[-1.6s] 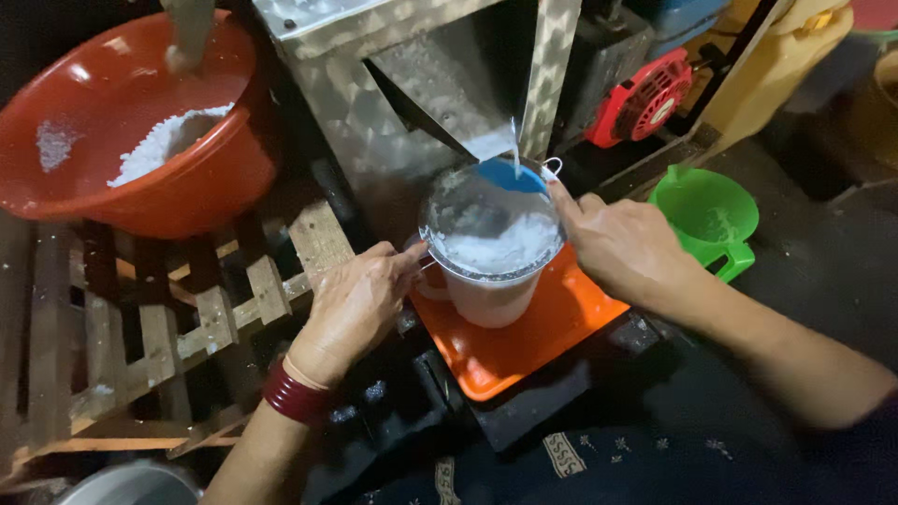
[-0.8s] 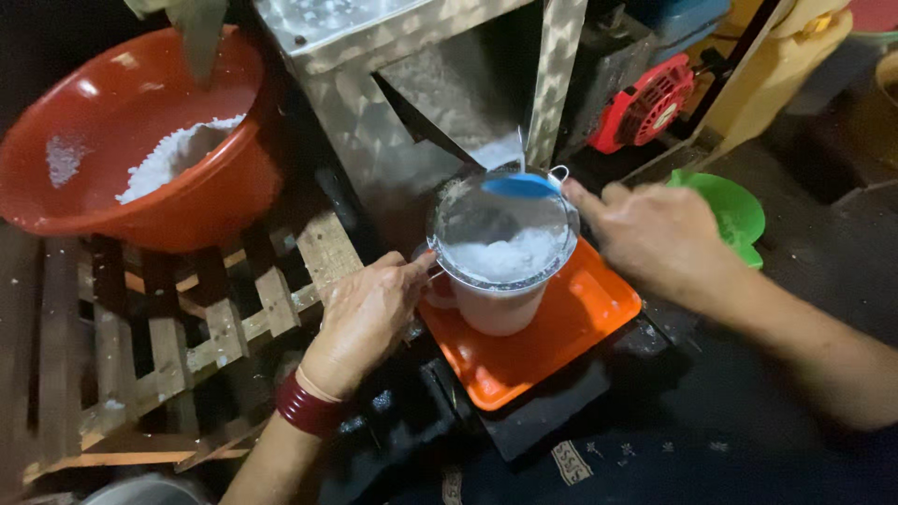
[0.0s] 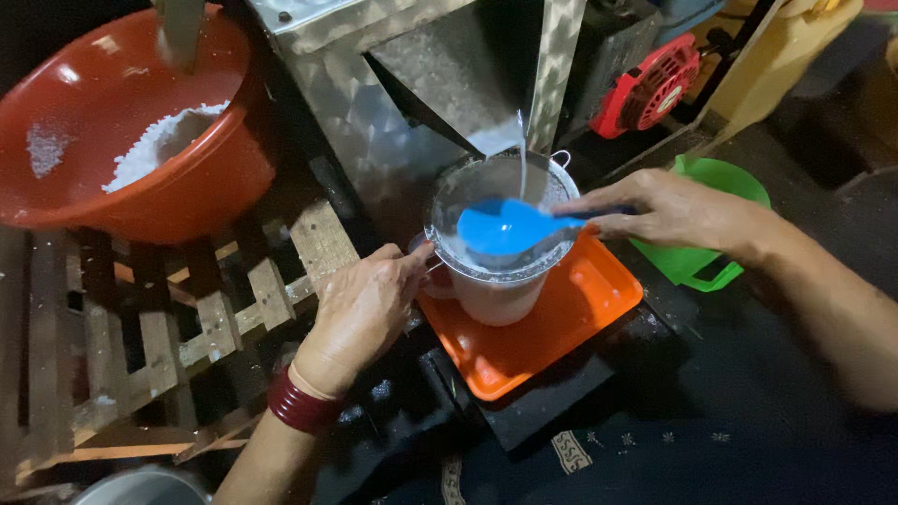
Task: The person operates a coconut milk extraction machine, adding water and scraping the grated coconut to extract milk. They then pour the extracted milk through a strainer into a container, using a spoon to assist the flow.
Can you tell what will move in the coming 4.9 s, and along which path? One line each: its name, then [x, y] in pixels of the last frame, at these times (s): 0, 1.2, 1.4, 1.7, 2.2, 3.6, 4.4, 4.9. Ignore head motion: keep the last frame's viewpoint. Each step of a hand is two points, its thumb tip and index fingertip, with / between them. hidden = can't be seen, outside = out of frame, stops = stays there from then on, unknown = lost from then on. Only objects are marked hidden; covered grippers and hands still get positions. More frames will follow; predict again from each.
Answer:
blue plastic spoon: [540, 224] [378, 179] outside [141, 127] [209, 138] [569, 184] [785, 154] [839, 202]
green plastic jug: [706, 224] [706, 224] [706, 224] [706, 224] [706, 224] [706, 224] [706, 224] [886, 176]
left hand: [422, 274]/[431, 252] [413, 297]/[404, 237] [401, 310]/[392, 256] [382, 321]/[382, 252] [401, 317]/[398, 255] [407, 303]/[394, 266] [421, 306]/[395, 243] [659, 366]/[665, 314]
right hand: [587, 235]/[553, 209] [473, 179]/[420, 216] [184, 136]/[186, 179] [211, 117]/[231, 166] [309, 163]/[311, 181] [627, 208]/[608, 175] [779, 200]/[782, 198] [767, 243]/[774, 237]

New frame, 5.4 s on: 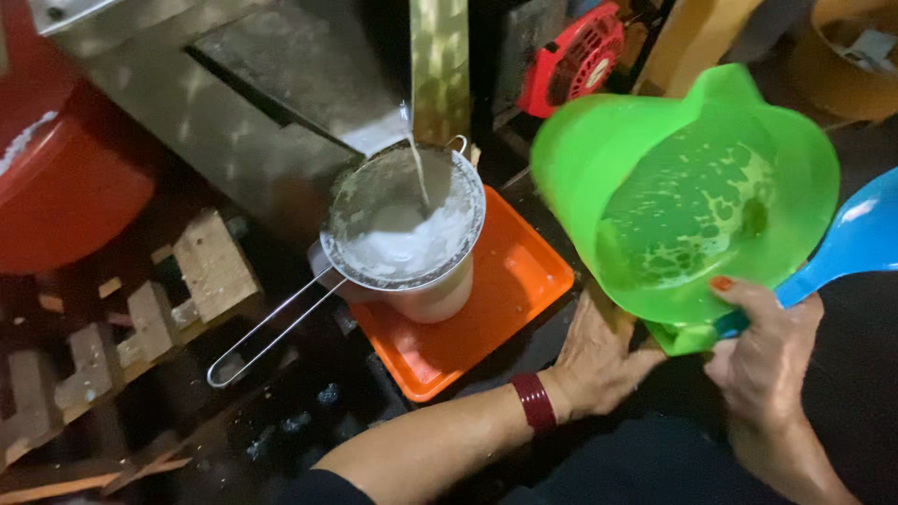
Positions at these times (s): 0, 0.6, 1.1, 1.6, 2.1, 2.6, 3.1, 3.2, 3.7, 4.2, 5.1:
blue plastic spoon: [833, 257] [653, 286] [471, 315] stops
metal mesh strainer with wire handle: [403, 217] [403, 217] [403, 217] [392, 224] [388, 249] [272, 356] [241, 369] [246, 363] [294, 312] [261, 307] [412, 222]
clear plastic jug: [424, 289] [424, 289] [424, 289] [424, 289] [424, 289] [424, 289] [434, 244] [436, 252] [478, 260] [489, 262] [599, 242]
green plastic jug: [685, 208] [494, 369] [126, 424] [185, 434] [294, 405] [301, 448] [291, 426] [298, 426] [335, 388] [323, 384] [417, 294]
left hand: [678, 348]/[660, 283] [425, 456]/[453, 403] outside outside/[2, 494] [248, 421]/[244, 396] [213, 462]/[202, 435] [174, 474]/[168, 430] [176, 466]/[175, 420] [211, 402]/[217, 360] [180, 403]/[194, 364] [368, 276]/[373, 263]
right hand: [735, 281]/[730, 267] [559, 278]/[552, 269] [409, 331]/[391, 281] [398, 342]/[396, 330] [529, 358]/[511, 350] [394, 365]/[372, 301] [423, 370]/[410, 299] [453, 388]/[428, 318] [539, 300]/[532, 285] [577, 290]/[571, 274] [716, 241]/[710, 238]

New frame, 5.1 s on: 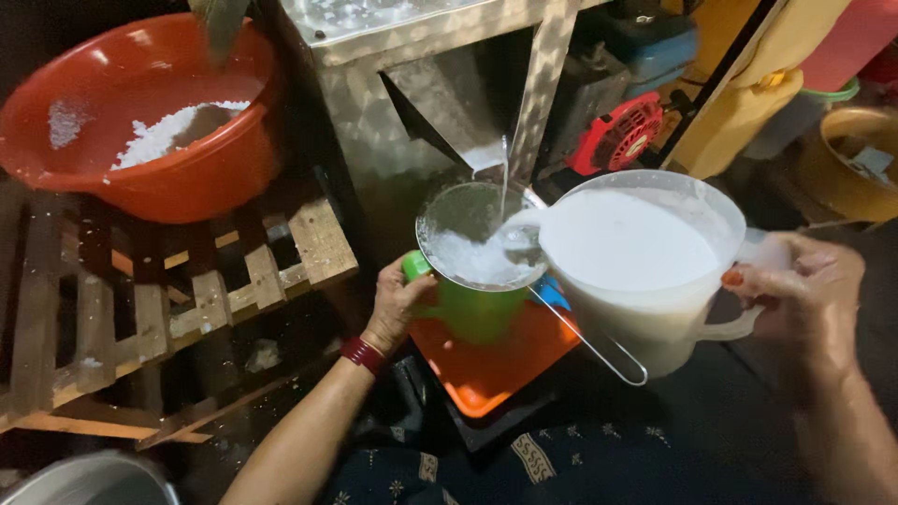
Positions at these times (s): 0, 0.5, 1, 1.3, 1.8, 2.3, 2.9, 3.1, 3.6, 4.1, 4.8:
clear plastic jug: [643, 274] [650, 255] [673, 257] [681, 257] [680, 254] [685, 246] [685, 239] [685, 237] [679, 228] [674, 220] [667, 210]
left hand: [433, 278]/[436, 267] [434, 291]/[421, 227] [411, 301]/[436, 237] [412, 299]/[435, 236] stops
right hand: [748, 277]/[742, 275] [720, 224]/[740, 229] [702, 212]/[718, 197] [691, 200]/[699, 191] [675, 199]/[684, 176] [694, 202]/[639, 180] [690, 184]/[623, 180] [685, 184]/[641, 165] [656, 187]/[633, 162] [620, 177]/[653, 129] [611, 177]/[607, 119]

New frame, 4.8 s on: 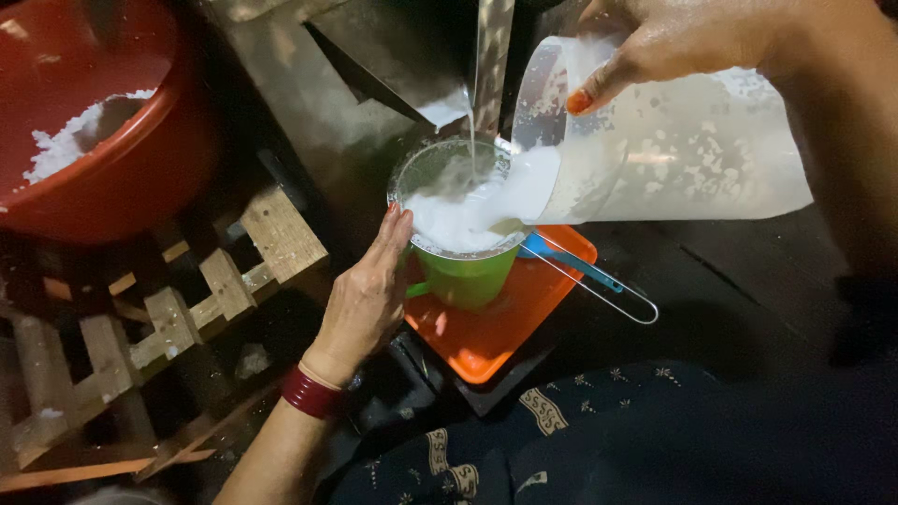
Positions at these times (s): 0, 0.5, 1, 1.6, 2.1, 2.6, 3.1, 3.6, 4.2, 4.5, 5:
blue plastic spoon: [563, 257] [563, 257] [563, 257] [563, 257] [563, 257] [563, 257] [563, 257] [563, 250] [564, 245] [594, 143] [496, 148]
clear plastic jug: [657, 137] [631, 136] [606, 136] [557, 117] [580, 76] [594, 98] [627, 66] [405, 196] [318, 350] [343, 382] [345, 356]
left hand: [392, 272]/[405, 209] [393, 272]/[401, 208] [392, 273]/[398, 207] [389, 272]/[400, 209] [393, 274]/[399, 208] [394, 277]/[399, 208] [500, 309]/[504, 239] [369, 367]/[351, 200] [181, 474]/[166, 432] [224, 441]/[204, 428] [213, 404]/[232, 383]
right hand: [587, 111]/[574, 45] [574, 134]/[587, 87] [575, 120]/[581, 40] [578, 145]/[588, 104] [562, 186]/[568, 162] [522, 213]/[555, 217] [568, 156]/[619, 113] [662, 148]/[644, 115] [590, 256]/[590, 244] [637, 186]/[623, 156] [534, 184]/[506, 157]

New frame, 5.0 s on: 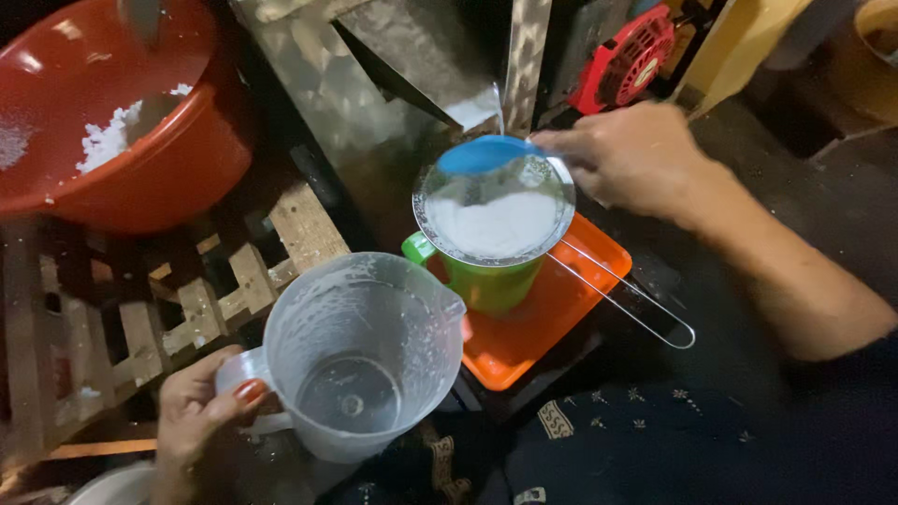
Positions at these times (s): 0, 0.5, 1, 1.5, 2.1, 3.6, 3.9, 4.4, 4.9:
blue plastic spoon: [526, 150] [554, 206] [547, 194] [545, 152] [526, 231] [516, 206] [527, 221] [26, 83] [147, 106]
metal mesh strainer with wire handle: [494, 203] [494, 203] [494, 203] [494, 203] [494, 203] [496, 197] [484, 236] outside outside
clear plastic jug: [361, 358] [385, 358] [388, 387] [359, 415] stops
left hand: [237, 394]/[256, 373] [276, 392]/[291, 375] [314, 407]/[332, 393] [382, 360]/[393, 304] [463, 266]/[417, 209] [498, 325]/[506, 327] [422, 402]/[440, 400] outside/[12, 376] outside
right hand: [564, 188]/[536, 160] [619, 247]/[579, 187] [665, 221]/[605, 203] [602, 206]/[545, 163] [563, 243]/[523, 221] [550, 216]/[510, 201] [574, 223]/[539, 213] [127, 89]/[74, 72] [190, 100]/[122, 71]

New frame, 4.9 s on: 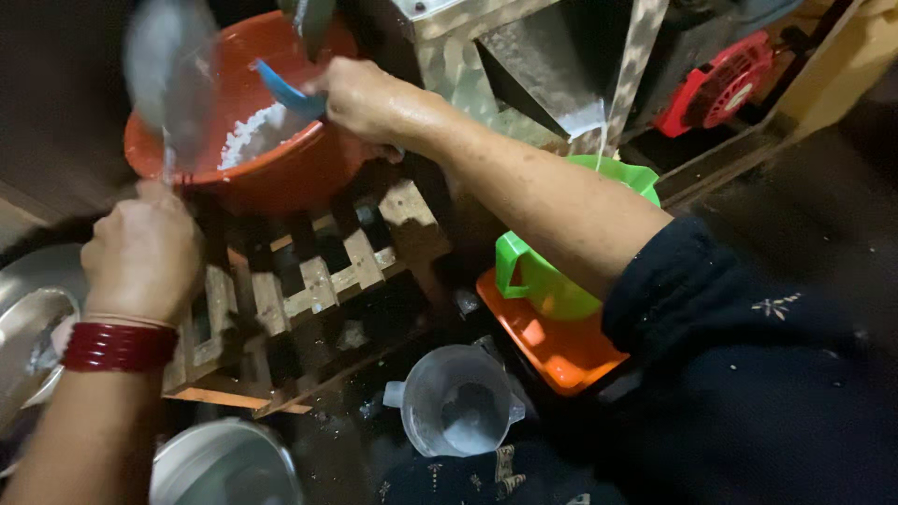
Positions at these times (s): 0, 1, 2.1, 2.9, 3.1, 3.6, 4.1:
blue plastic spoon: [306, 104] [469, 285] [646, 308] [689, 266] [689, 266] [689, 266] hidden
metal mesh strainer with wire handle: [171, 70] [387, 344] [451, 407] [402, 356] [422, 335] [476, 254] [499, 226]
clear plastic jug: [457, 403] [457, 403] [465, 411] [465, 401] [499, 383] [591, 294] [624, 280]
green plastic jug: [568, 245] [568, 245] [568, 245] [621, 227] [632, 234] [662, 233] [712, 227]
left hand: [160, 192]/[150, 208] [306, 480]/[307, 503] [401, 421]/[407, 415] [324, 377]/[337, 372] [335, 362]/[345, 361] [409, 294]/[418, 294] [442, 267]/[452, 272]
right hand: [339, 100]/[290, 75] [535, 289]/[496, 278] [691, 309]/[672, 285] [593, 340]/[559, 293] [617, 352]/[601, 322] [695, 282]/[690, 279] [791, 270]/[781, 271]

